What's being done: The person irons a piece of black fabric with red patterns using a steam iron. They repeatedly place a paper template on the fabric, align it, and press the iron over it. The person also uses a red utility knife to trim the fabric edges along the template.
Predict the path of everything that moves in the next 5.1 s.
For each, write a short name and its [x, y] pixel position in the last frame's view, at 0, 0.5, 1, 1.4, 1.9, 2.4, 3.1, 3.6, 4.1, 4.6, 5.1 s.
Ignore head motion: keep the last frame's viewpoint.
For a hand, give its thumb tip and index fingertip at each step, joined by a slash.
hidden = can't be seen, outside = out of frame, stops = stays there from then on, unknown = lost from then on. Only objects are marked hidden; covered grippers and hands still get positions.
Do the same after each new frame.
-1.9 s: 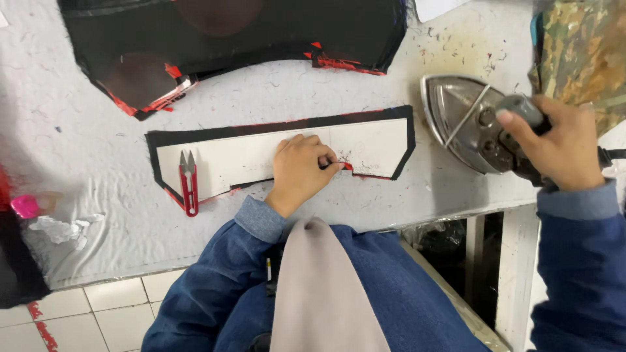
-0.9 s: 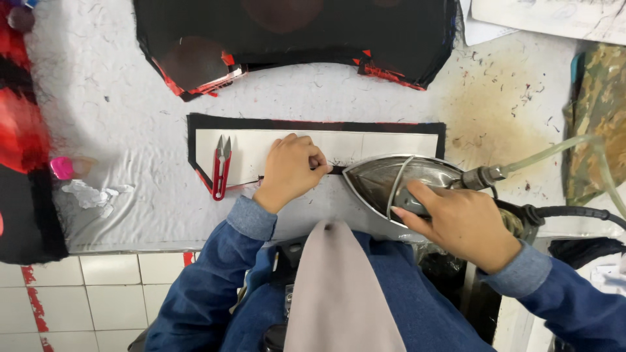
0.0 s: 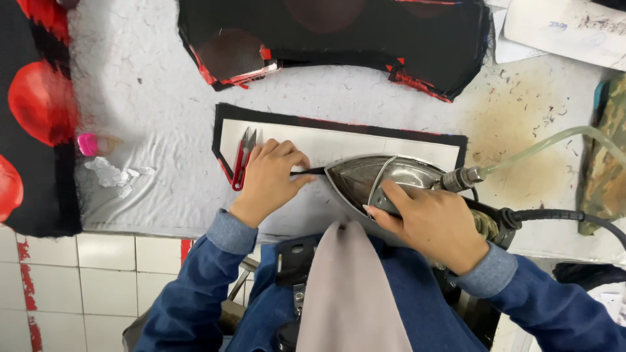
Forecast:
steam iron: [411, 196] [438, 191] [393, 192] [387, 190] [355, 177] [424, 189] [549, 164] stops
white paper template: [335, 152] [331, 150] [329, 148] [330, 146] [323, 139] [333, 146] [344, 149] [359, 186] [381, 194] stops
black fabric piece with red circles: [337, 127] [333, 127] [330, 127] [333, 126] [321, 127] [334, 125] [348, 127] [348, 143] [346, 82] [350, 23] [340, 27]
left hand: [308, 178]/[305, 168] [311, 169]/[301, 173] [288, 178]/[282, 168] [284, 170]/[282, 167] [242, 156]/[249, 147] [286, 165]/[264, 141] [225, 166]/[222, 148] [217, 146]/[207, 132] [206, 64]/[195, 97] [198, 107]/[191, 102] [119, 218]/[113, 217]
right hand: [373, 210]/[387, 188] [417, 211]/[428, 183] [348, 211]/[361, 188] [342, 215]/[355, 193] [289, 195]/[306, 176] [383, 209]/[403, 188] [366, 156]/[388, 139] [415, 202]/[403, 176] [458, 108]/[468, 108] [448, 39]/outside [114, 141]/[72, 146]

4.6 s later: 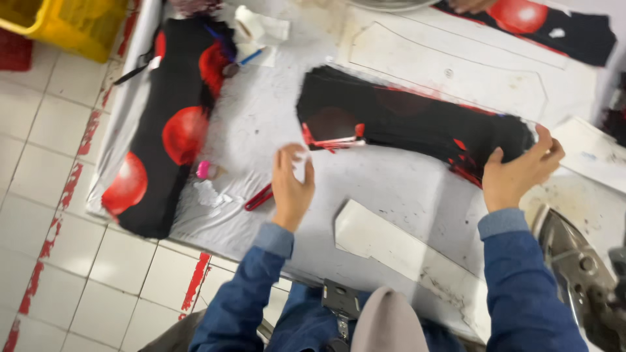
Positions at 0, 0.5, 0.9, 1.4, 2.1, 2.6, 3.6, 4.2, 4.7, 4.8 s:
black fabric piece with red circles: [168, 127] [168, 127] [156, 130] [162, 128] [158, 133] [223, 173] [240, 238] [253, 261] [250, 256] [249, 261]
small bottle with pink cap: [206, 171] [206, 171] [224, 165] [233, 168] stops
small white sticker: [155, 63] [155, 63] [155, 63] [155, 63] [155, 63] [224, 123] hidden hidden [298, 244] [296, 244]
left hand: [305, 161]/[303, 157] [210, 233]/[210, 230] [150, 206]/[147, 206] [147, 199]/[147, 204] [130, 195]/[142, 210] [213, 263]/[203, 268] [269, 239]/[273, 238] [274, 250]/[270, 252] [269, 254]/[274, 251] [266, 255]/[271, 255]
right hand: [501, 151]/[536, 129] [226, 172]/[196, 169] [221, 172]/[218, 163] [191, 203]/[186, 196] [167, 217]/[146, 208] [207, 124]/[203, 117] [275, 228]/[269, 225] [284, 238]/[280, 239] [278, 245]/[273, 246] [276, 245]/[273, 248]

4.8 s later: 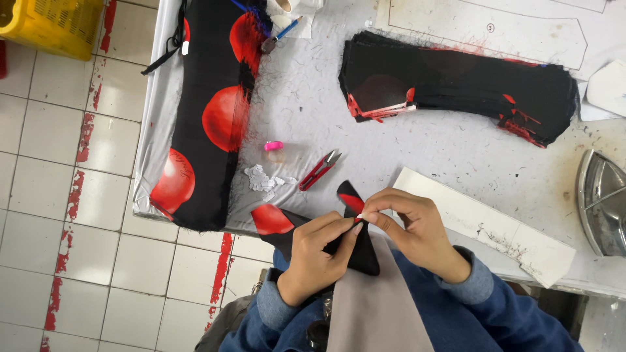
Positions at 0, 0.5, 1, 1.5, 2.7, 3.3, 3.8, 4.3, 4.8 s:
black fabric piece with red circles: [337, 235] [319, 251] [240, 276] outside outside [550, 174] [522, 177] [521, 173] [532, 166]
small white sticker: [360, 216] [349, 223] [303, 211] hidden hidden hidden hidden hidden hidden
left hand: [358, 226]/[361, 225] [355, 232]/[356, 231] [296, 249]/[295, 251] [242, 295]/[255, 284] [452, 231]/[447, 219] [364, 183]/[371, 161] [365, 162]/[358, 162] [374, 141]/[366, 145] [365, 137]/[354, 136]
right hand: [367, 214]/[362, 218] [356, 214]/[347, 219] [305, 203]/[302, 210] [259, 206]/[271, 200] [522, 227]/[519, 220] [563, 229]/[566, 211] [544, 188]/[543, 208] [554, 189]/[551, 205] [573, 202]/[577, 206]

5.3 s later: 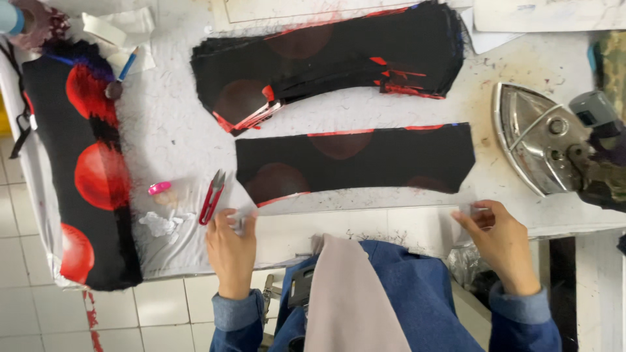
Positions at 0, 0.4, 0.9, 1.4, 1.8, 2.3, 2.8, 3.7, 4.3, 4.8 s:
white paper template: [352, 225] [352, 187] [353, 157] [350, 157] [349, 158] [348, 158] [349, 158] [355, 159] stops
left hand: [251, 217]/[236, 214] [246, 195]/[238, 182] [256, 163]/[248, 167] [260, 163]/[251, 174] [261, 161]/[252, 173] [262, 161]/[253, 172] [246, 170]/[236, 174] [254, 169]/[241, 176] stops
right hand: [454, 215]/[473, 209] [458, 186]/[460, 169] [444, 149]/[457, 158] [448, 148]/[459, 154] [444, 148]/[458, 156] [480, 172]/[491, 163] [437, 187]/[436, 173] [441, 185]/[442, 173] [444, 184]/[445, 172] [460, 187]/[459, 174]

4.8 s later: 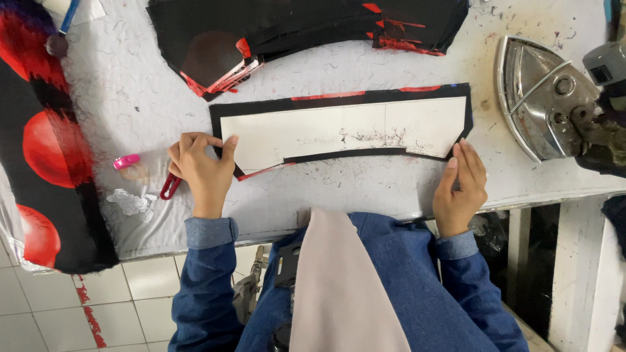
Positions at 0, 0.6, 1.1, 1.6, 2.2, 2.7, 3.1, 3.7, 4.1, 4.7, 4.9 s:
red thread snips: [171, 184] [171, 184] [171, 184] [171, 184] [381, 200] [455, 184] [418, 174] [412, 161] [412, 164] [308, 193] [287, 189]
left hand: [237, 141]/[222, 150] [236, 141]/[222, 150] [233, 143]/[221, 153] [197, 176]/[162, 158] [380, 203]/[374, 193] [397, 162]/[408, 138] [399, 161]/[415, 141] [396, 158]/[413, 139] [395, 158]/[412, 141] [274, 177]/[273, 157] [273, 176]/[276, 156]
right hand: [455, 159]/[456, 144] [458, 161]/[458, 148] [435, 163]/[433, 153] [474, 177]/[491, 159] [377, 196]/[360, 189] [461, 174]/[423, 173] [420, 163]/[398, 186] [413, 155]/[397, 180] [412, 163]/[397, 187] [315, 181]/[302, 207] [294, 176]/[282, 203]

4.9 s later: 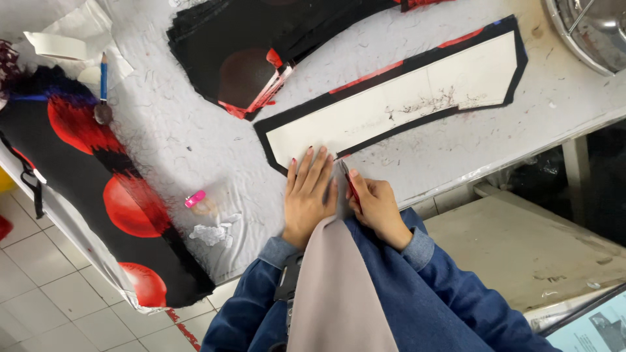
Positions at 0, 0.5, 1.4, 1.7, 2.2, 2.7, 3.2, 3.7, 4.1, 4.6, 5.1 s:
steam iron: [592, 29] [592, 29] [592, 29] [592, 29] [592, 29] [592, 29] outside [522, 121] [504, 117] [533, 117] [479, 130]
white paper template: [396, 101] [396, 101] [396, 101] [396, 101] [396, 101] [377, 113] stops
black fabric piece with red circles: [389, 74] [389, 74] [389, 74] [389, 74] [389, 74] [376, 84] [375, 85] [371, 89] stops
red thread snips: [350, 184] [341, 183] [341, 180] [339, 191] [270, 162] [267, 169] stops
left hand: [335, 177]/[332, 156] [331, 178]/[330, 157] [331, 177]/[331, 157] [295, 182]/[299, 166] [309, 158]/[320, 144] [445, 120]/[437, 114] [441, 112]/[436, 118] [430, 108]/[426, 117] [399, 132]/[393, 134] [396, 131]/[393, 133] [378, 159]/[363, 144]
right hand: [352, 170]/[347, 198] [344, 167]/[339, 195] [342, 164]/[343, 193] [339, 184]/[338, 201] [457, 133]/[453, 127] [458, 103]/[459, 106] outside [512, 154]/[525, 121] [488, 145]/[506, 116] [537, 160]/[539, 132] [452, 163]/[473, 137]

